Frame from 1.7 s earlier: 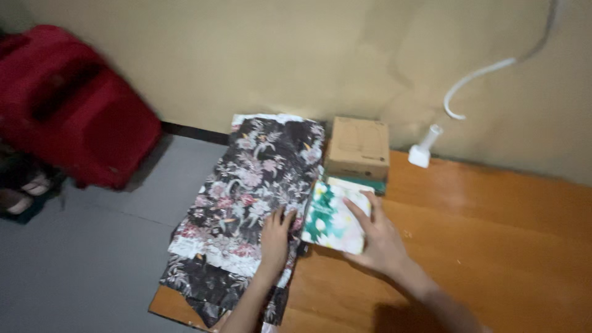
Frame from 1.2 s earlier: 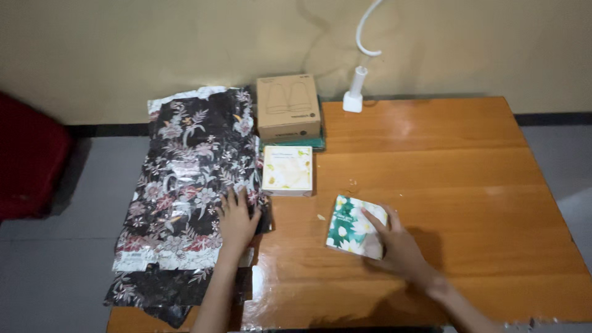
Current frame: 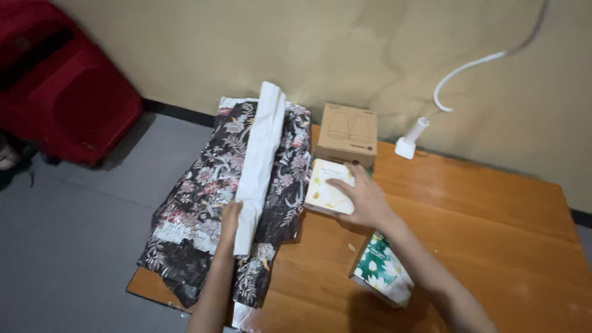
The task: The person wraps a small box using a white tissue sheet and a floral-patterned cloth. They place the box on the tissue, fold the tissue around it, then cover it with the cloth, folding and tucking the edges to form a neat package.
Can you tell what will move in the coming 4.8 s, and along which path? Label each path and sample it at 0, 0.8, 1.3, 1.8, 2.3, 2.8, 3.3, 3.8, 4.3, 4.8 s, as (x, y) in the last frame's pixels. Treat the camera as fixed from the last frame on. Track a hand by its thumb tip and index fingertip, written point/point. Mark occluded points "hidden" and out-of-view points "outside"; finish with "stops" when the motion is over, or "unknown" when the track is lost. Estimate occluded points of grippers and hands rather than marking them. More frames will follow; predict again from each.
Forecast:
green and white daisy-print box: (382, 273) (382, 273) (382, 273) (382, 273) (382, 273) (382, 273) (383, 272) (402, 269) (514, 259) (442, 252)
cream box with yellow flowers: (330, 188) (275, 176) (276, 174) (264, 174) stops
black floral wrapping sheet with white back: (236, 171) (225, 172) (231, 168) (299, 191) (364, 189) (328, 205) (308, 209) (320, 207) (362, 231) (376, 242)
left hand: (242, 198)/(249, 195) (238, 201)/(242, 192) (241, 208)/(240, 196) (285, 235)/(303, 212) (306, 235)/(307, 200) (302, 241)/(281, 228) (289, 251)/(245, 243) (311, 262)/(274, 236) (363, 296)/(331, 260) outside/(372, 288)
right hand: (337, 215)/(327, 179) (289, 202)/(268, 169) (278, 203)/(268, 166) (320, 196)/(315, 182) (423, 188)/(415, 179) (414, 264)/(413, 232) (388, 304)/(395, 273) (406, 304)/(413, 251) (487, 295)/(562, 258) (434, 293)/(477, 245)

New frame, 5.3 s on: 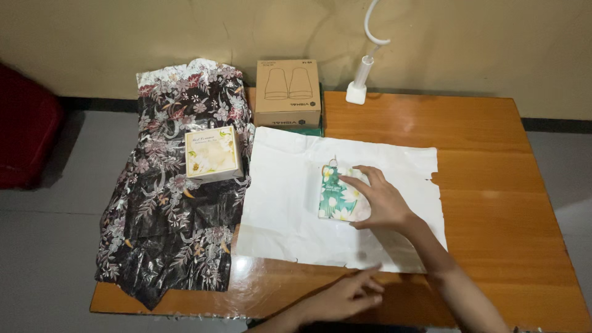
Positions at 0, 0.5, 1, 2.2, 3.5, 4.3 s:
green and white daisy-print box: (344, 193) (341, 195) (340, 199) (341, 204) stops
left hand: (379, 301)/(379, 265) (338, 285)/(344, 240) (339, 292)/(349, 249) (337, 212)/(315, 180) (339, 191)/(330, 179) (346, 205)/(339, 182)
right hand: (358, 228)/(339, 176) (355, 229)/(334, 177) (359, 237)/(337, 182) (366, 205)/(367, 182) (349, 184)/(347, 183) (358, 177)/(349, 182)

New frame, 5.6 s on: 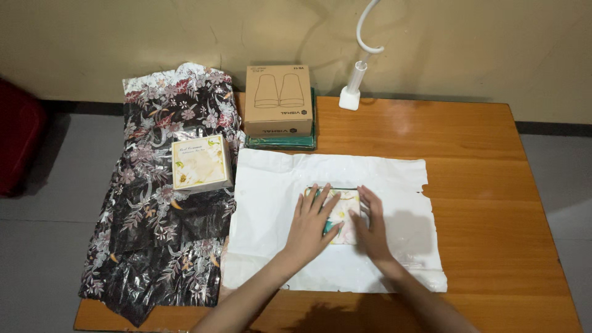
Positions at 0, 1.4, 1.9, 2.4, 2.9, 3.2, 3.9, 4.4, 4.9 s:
black floral wrapping sheet with white back: (333, 221) (341, 223) (336, 224) (304, 222) stops
left hand: (340, 223)/(338, 195) (368, 230)/(355, 189) (364, 226)/(349, 183) (319, 185)/(317, 173) (319, 189)/(299, 164) (307, 184)/(288, 163) (332, 237)/(322, 205) (338, 241)/(321, 206) (337, 241)/(320, 206)
right hand: (352, 211)/(362, 188) (420, 215)/(437, 200) (397, 209)/(401, 178) (323, 206)/(329, 176) (341, 214)/(333, 196) (331, 226)/(327, 200) (332, 201)/(327, 182) (337, 151)/(347, 160) (355, 129)/(357, 137)

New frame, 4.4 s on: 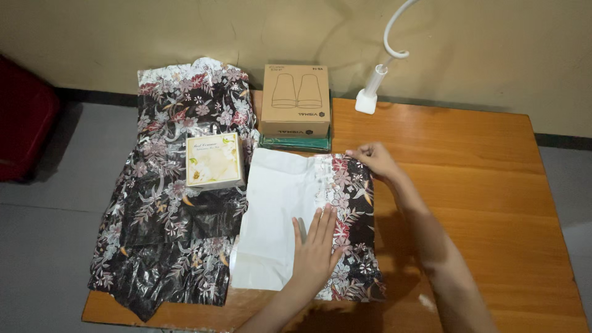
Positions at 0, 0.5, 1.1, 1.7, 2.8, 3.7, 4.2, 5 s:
left hand: (347, 247)/(332, 210) (346, 247)/(331, 211) (343, 239)/(331, 208) (348, 206)/(349, 175) (348, 208)/(350, 177) (324, 196)/(301, 175) (332, 180)/(314, 157) (257, 202)/(230, 190)
right hand: (348, 155)/(357, 165) (369, 134)/(370, 142) (360, 182)/(353, 175) (358, 180)/(359, 174) (364, 177)/(365, 175) (357, 188)/(352, 189) (349, 191)/(345, 191) (339, 196)/(340, 199)

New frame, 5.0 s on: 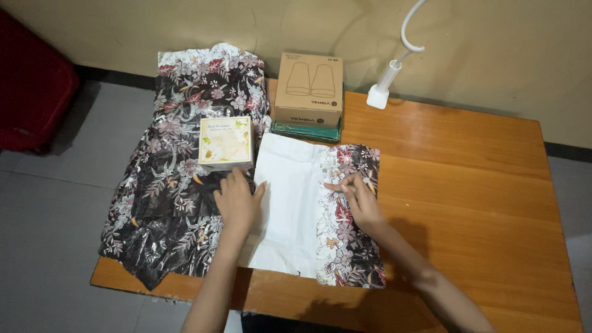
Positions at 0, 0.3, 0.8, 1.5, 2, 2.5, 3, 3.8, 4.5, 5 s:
black floral wrapping sheet with white back: (313, 210) (312, 210) (325, 209) (339, 212) (350, 219) (347, 215) stops
left hand: (264, 185)/(239, 171) (267, 188)/(254, 187) (296, 197)/(284, 166) (320, 203)/(313, 167) (351, 220)/(360, 185) (361, 232)/(359, 202) (343, 232)/(362, 203) (349, 229)/(364, 206) stops
right hand: (345, 184)/(345, 187) (346, 184)/(345, 187) (342, 188)/(342, 189) (338, 192)/(334, 189) (362, 175)/(360, 173) (374, 167)/(371, 166) (384, 186)/(380, 184) (406, 199)/(405, 196) (404, 194)/(408, 192) (410, 191)/(409, 191)

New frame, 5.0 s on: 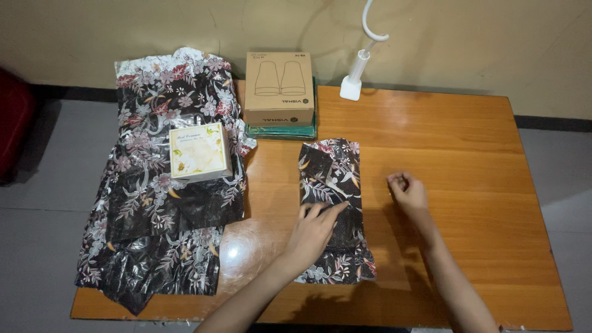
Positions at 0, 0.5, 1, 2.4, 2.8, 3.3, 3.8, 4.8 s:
black floral wrapping sheet with white back: (333, 211) (333, 212) (334, 211) (332, 221) (334, 222) (333, 222) (321, 236) (310, 239)
left hand: (332, 224)/(344, 202) (333, 226)/(345, 204) (333, 226)/(345, 203) (317, 216)/(317, 193) (281, 217)/(288, 202) (271, 227)/(280, 199) (251, 221)/(261, 220) (292, 229)/(319, 193)
right hand: (391, 180)/(390, 180) (387, 179)/(390, 179) (387, 179)/(391, 176) (360, 232)/(369, 222) (370, 248)/(367, 236) (365, 293)/(359, 277) (356, 240)/(348, 217) (335, 246)/(314, 214)

